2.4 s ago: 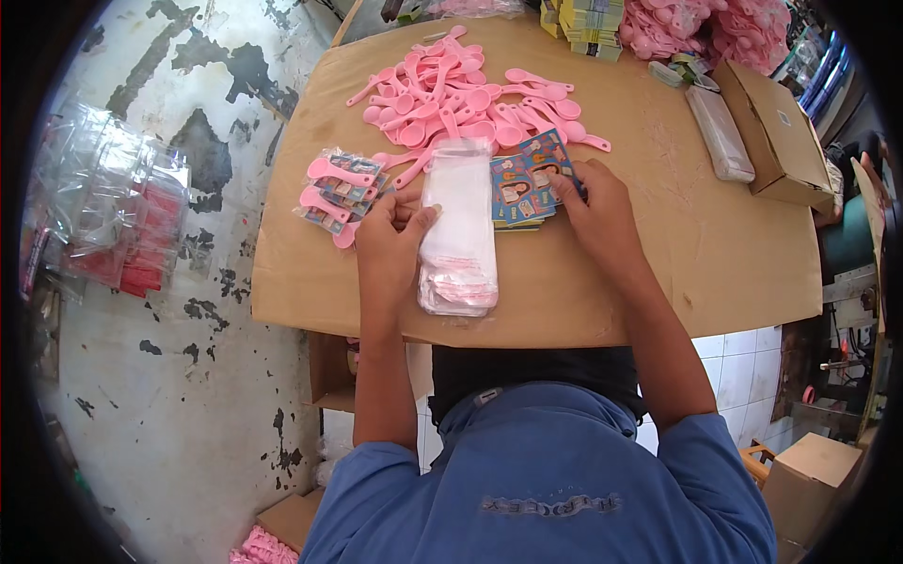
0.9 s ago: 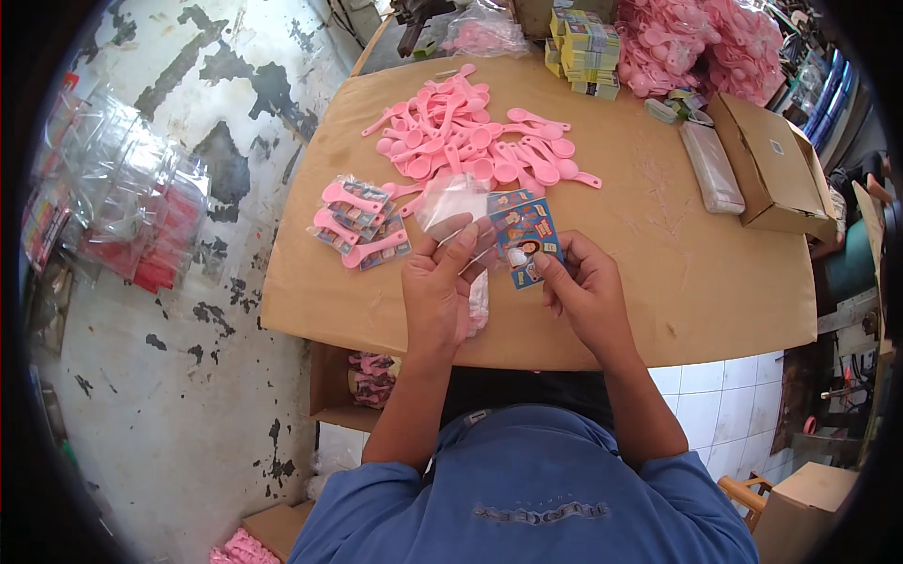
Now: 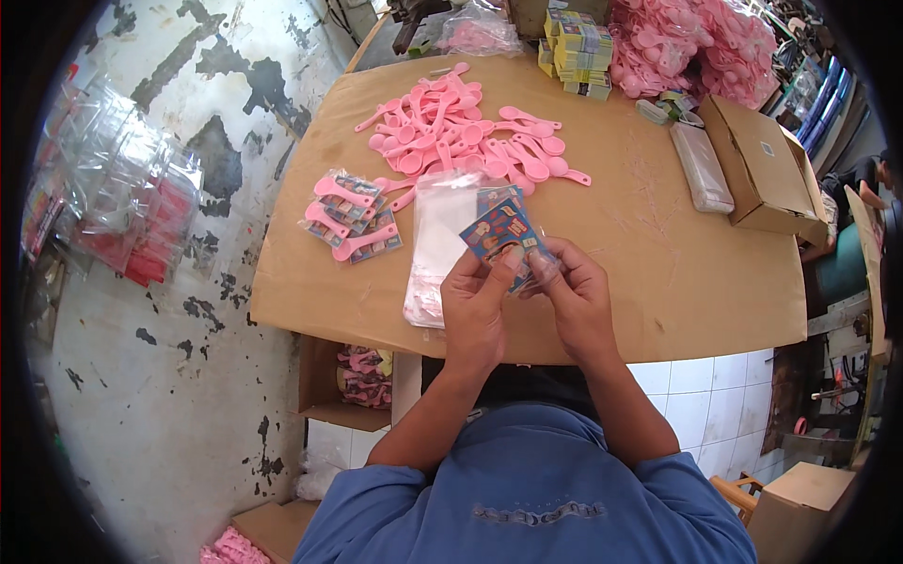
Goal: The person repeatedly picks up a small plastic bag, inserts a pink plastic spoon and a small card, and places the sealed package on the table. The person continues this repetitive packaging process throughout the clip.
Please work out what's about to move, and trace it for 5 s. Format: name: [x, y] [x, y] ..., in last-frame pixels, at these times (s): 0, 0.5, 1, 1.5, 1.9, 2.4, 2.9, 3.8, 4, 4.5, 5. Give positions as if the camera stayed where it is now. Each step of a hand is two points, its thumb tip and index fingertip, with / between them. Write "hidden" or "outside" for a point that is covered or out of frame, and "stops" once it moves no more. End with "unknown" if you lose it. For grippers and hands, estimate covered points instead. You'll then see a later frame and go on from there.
blue picture card with yellow back: [508, 240] [495, 281] [452, 269] [421, 272] [402, 251] [467, 261] [490, 268] [532, 298] [529, 295] [533, 310] [521, 297]
small clear plastic bag: [514, 251] [492, 278] [452, 268] [421, 271] [404, 251] [479, 262] [493, 269] [536, 280] [533, 278] [535, 288] [522, 277]
pink plastic spoon: [569, 172] [569, 172] [569, 172] [574, 168] [588, 207] [489, 259] [480, 250] [536, 298] hidden hidden hidden
left hand: [512, 257]/[502, 226] [468, 247]/[449, 190] [421, 223]/[440, 211] [379, 235]/[401, 220] [357, 227]/[375, 204] [416, 221]/[449, 199] [465, 224]/[491, 208] [528, 263]/[535, 228] [534, 263]/[534, 234] [543, 283]/[532, 229] [522, 266]/[524, 247]
right hand: [535, 256]/[528, 247] [516, 292]/[522, 295] [518, 294]/[514, 278] [589, 178]/[587, 159] [619, 235]/[621, 226] [539, 293]/[540, 277] [528, 303]/[541, 260] [550, 280]/[556, 227] [568, 263]/[586, 220] [559, 246]/[561, 224] [665, 203]/[668, 199]

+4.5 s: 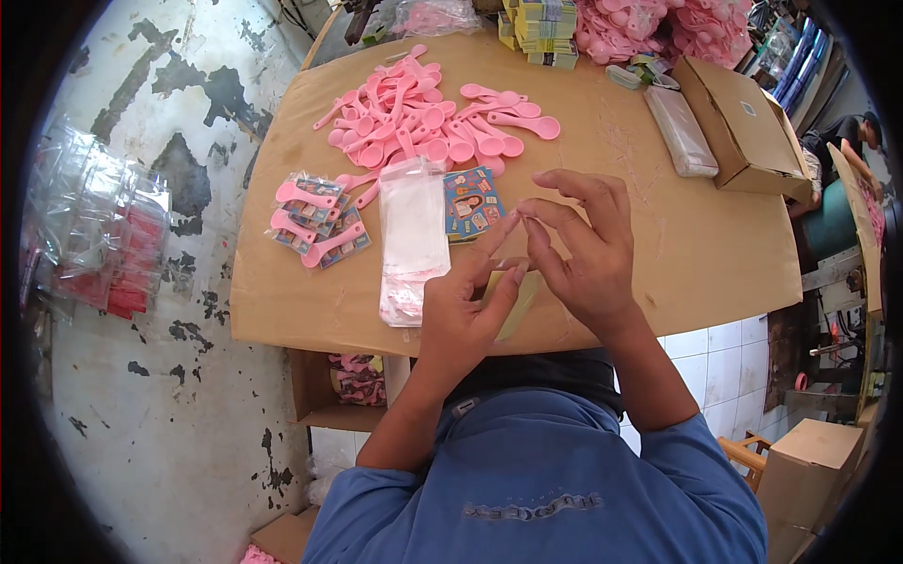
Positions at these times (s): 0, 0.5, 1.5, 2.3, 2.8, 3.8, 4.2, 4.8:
blue picture card with yellow back: [514, 299] [500, 285] [514, 286] [373, 239] [319, 222] [303, 228] stops
small clear plastic bag: [514, 275] [499, 264] [516, 281] [425, 248] [316, 220] [301, 227] stops
pink plastic spoon: hidden hidden hidden [434, 236] [301, 217] [299, 225] stops
blue picture card with yellow back: [473, 200] [473, 200] [473, 200] [473, 200] [473, 200] [473, 200] [473, 200] [479, 178]
small clear plastic bag: hidden hidden hidden hidden [415, 237] [415, 237] [412, 241] [371, 215]
left hand: [521, 269]/[504, 212] [497, 253]/[498, 232] [476, 256]/[480, 242] [433, 256]/[436, 225] [314, 244]/[322, 215] [400, 236]/[376, 246] [391, 237]/[380, 247] [356, 230]/[355, 221]
right hand: [535, 227]/[535, 205] [647, 173]/[649, 168] [550, 248]/[540, 249] [579, 229]/[581, 204] [562, 268]/[555, 225] [645, 134]/[639, 115] [578, 154]/[584, 134] [496, 184]/[513, 183]

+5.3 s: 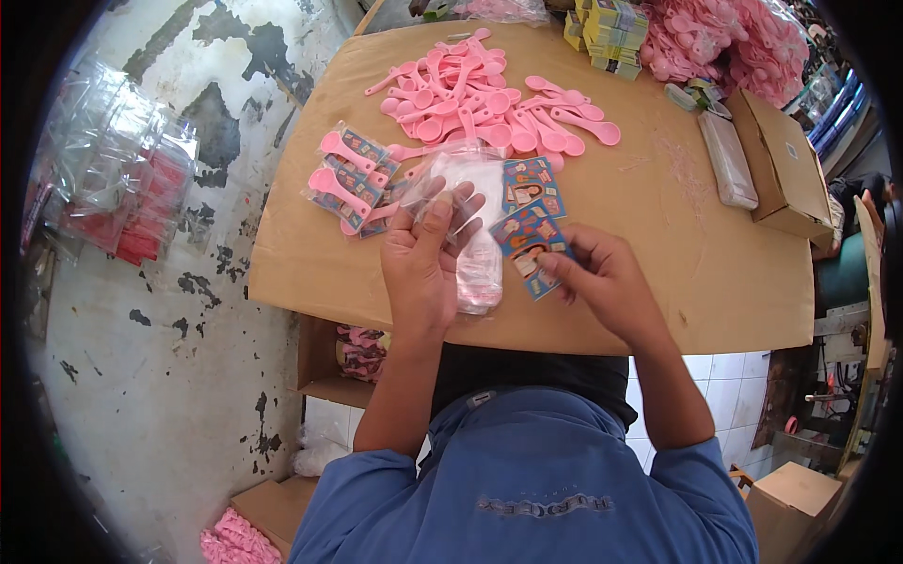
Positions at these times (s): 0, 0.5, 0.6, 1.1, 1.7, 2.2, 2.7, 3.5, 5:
blue picture card with yellow back: [533, 248] [534, 250] [538, 236] [530, 226] [499, 240] [418, 239] [420, 241] [437, 224] [511, 246]
small clear plastic bag: [440, 204] [484, 214] [491, 219] [523, 227] [498, 242] [419, 240] [427, 243] [445, 224] [523, 263]
pink plastic spoon: [590, 127] [590, 127] [590, 127] [590, 127] [590, 127] [584, 121] [581, 164] [571, 242] [498, 229]
left hand: [440, 201]/[439, 180] [489, 214]/[490, 189] [498, 221]/[497, 197] [538, 235]/[526, 192] [503, 217]/[489, 163] [372, 205]/[388, 179] [372, 215]/[394, 181] [381, 212]/[400, 160] [491, 192]/[523, 175]
right hand: [545, 258]/[536, 254] [554, 263]/[548, 250] [564, 248]/[557, 237] [554, 252]/[542, 238] [535, 264]/[554, 260] [577, 131]/[581, 120] [555, 114]/[552, 111] [634, 234]/[630, 222] [587, 325]/[577, 310]

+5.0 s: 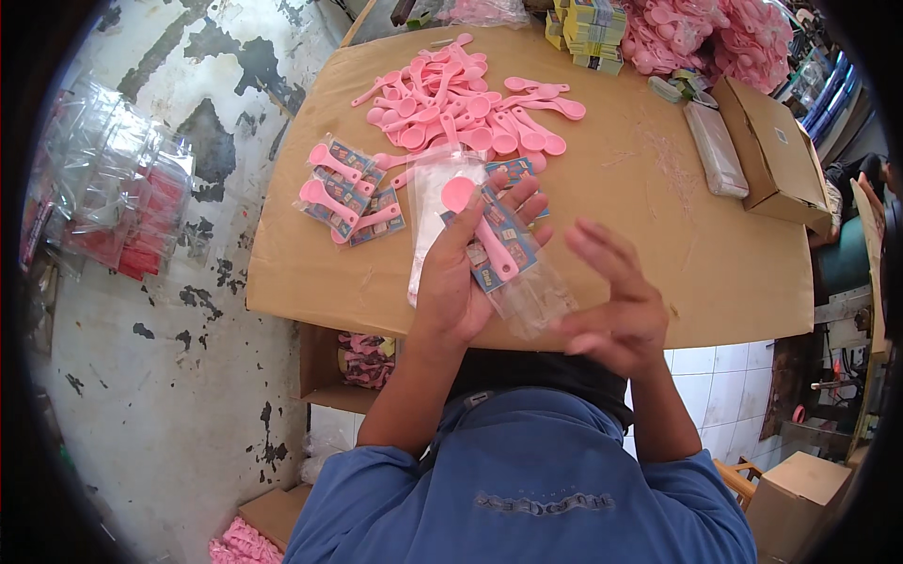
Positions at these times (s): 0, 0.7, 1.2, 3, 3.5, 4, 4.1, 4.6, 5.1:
blue picture card with yellow back: [492, 245] [544, 274] [537, 293] [558, 288] [554, 278] [337, 149] [344, 161] [342, 144] [342, 144]
small clear plastic bag: [506, 262] [548, 258] [539, 276] [559, 288] [554, 278] [334, 147] [342, 158] [341, 142] [341, 142]
pink plastic spoon: [481, 230] [551, 295] [530, 314] hidden hidden [330, 138] [338, 149] stops
blue picture card with yellow back: [511, 176] [511, 176] [511, 176] [511, 176] [511, 176] [511, 176] [511, 176] [519, 178] [561, 206]
small clear plastic bag: hidden hidden hidden hidden hidden [449, 228] [449, 228] [449, 228] [438, 206]
left hand: [470, 194]/[502, 175] [545, 252]/[550, 206] [545, 270]/[530, 203] [514, 263]/[520, 245] [549, 285]/[531, 221] [355, 181]/[359, 155] [363, 193]/[358, 172] [397, 195]/[385, 193] [411, 207]/[404, 218]
right hand: [570, 320]/[557, 305] [559, 269]/[574, 194] [570, 225]/[573, 202] [593, 259]/[581, 257] [581, 266]/[581, 228] [592, 207]/[592, 193] [549, 198]/[561, 194] [528, 188]/[546, 194] [568, 221]/[566, 227]

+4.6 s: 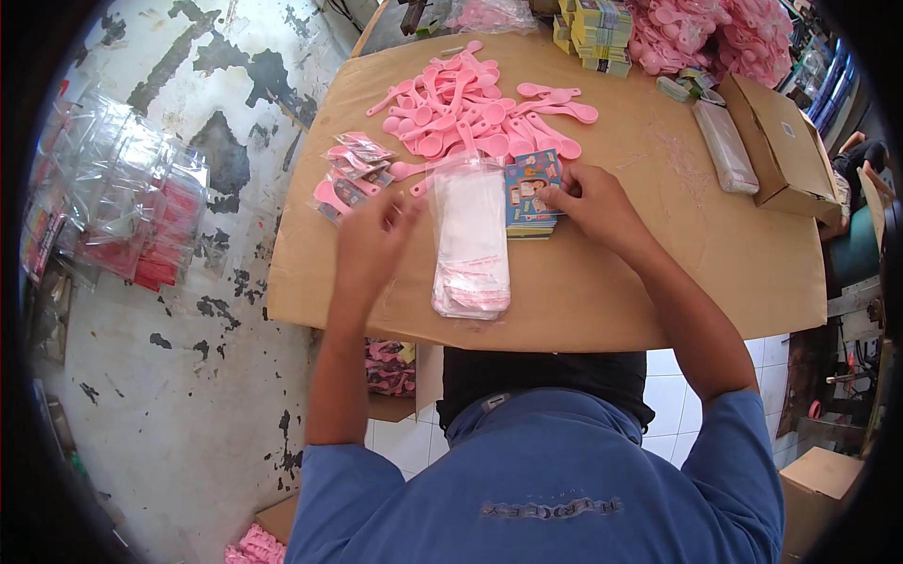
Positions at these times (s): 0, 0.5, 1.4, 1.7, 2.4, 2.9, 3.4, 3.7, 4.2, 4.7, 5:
blue picture card with yellow back: [535, 183] [577, 210] [533, 238] [545, 255] [530, 242] [512, 247] [475, 251] [391, 255] [403, 259] [402, 241] [429, 238]
small clear plastic bag: [470, 235] [457, 214] [456, 210] [452, 216] [499, 223] [512, 248] [474, 254] [388, 254] [401, 256] [399, 239] [429, 239]
pink plastic spoon: hidden hidden hidden hidden hidden hidden hidden hidden hidden [564, 244] [528, 246]
left hand: [415, 204]/[403, 203] [429, 215]/[423, 226] [464, 225]/[454, 202] [466, 225]/[451, 203] [502, 237]/[489, 209] [510, 235]/[477, 181] [470, 223]/[465, 181] [364, 223]/[378, 201] [370, 227]/[387, 209] [350, 223]/[365, 192] [370, 225]/[390, 184]
right hand: [543, 193]/[561, 198] [584, 224]/[583, 230] [549, 256]/[542, 251] [566, 264]/[560, 260] [563, 259]/[559, 244] [541, 262]/[538, 260] [518, 268]/[531, 247] [548, 188]/[540, 178] [535, 108]/[524, 94] [594, 226]/[598, 221] [576, 248]/[572, 242]

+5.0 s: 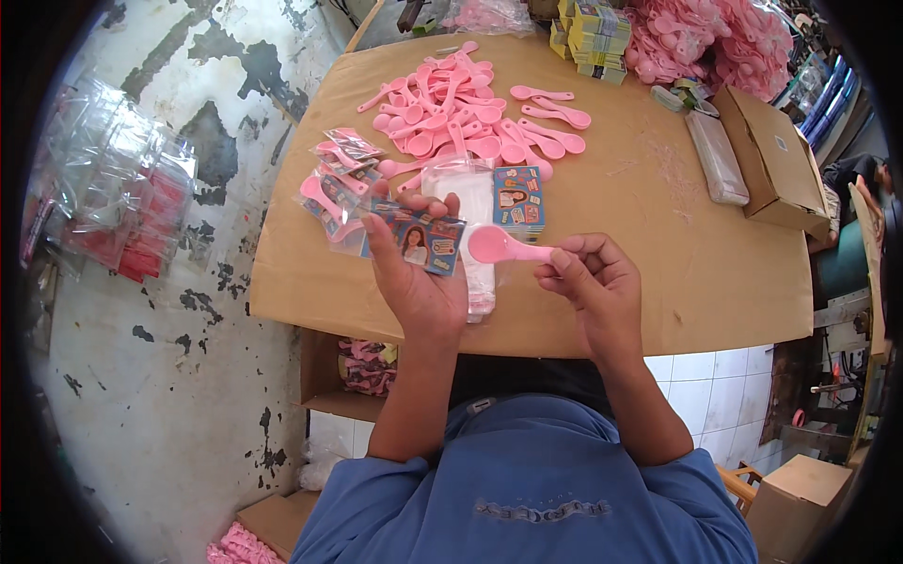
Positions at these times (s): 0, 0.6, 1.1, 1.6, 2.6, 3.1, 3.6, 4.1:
blue picture card with yellow back: [416, 238] [457, 253] [480, 257] [504, 263] [530, 293] [540, 306] stops
small clear plastic bag: [418, 240] [471, 258] [487, 260] [514, 281] [534, 275] [554, 282] [536, 278] [543, 280]
pink plastic spoon: [516, 250] [486, 261] [475, 233] [502, 242] [524, 312] [526, 314] [529, 317] hidden
left hand: [357, 222]/[379, 181] [408, 209]/[440, 181] [471, 217]/[487, 194] [483, 214]/[523, 195] [543, 279]/[527, 211] [546, 298]/[541, 230] [539, 285]/[534, 219] [542, 298]/[540, 234]
right hand: [565, 254]/[561, 248] [540, 294]/[529, 271] [529, 283]/[540, 238] [546, 269]/[520, 252] [561, 223]/[563, 201] [609, 202]/[617, 185] [569, 235]/[568, 209] [593, 219]/[598, 203]

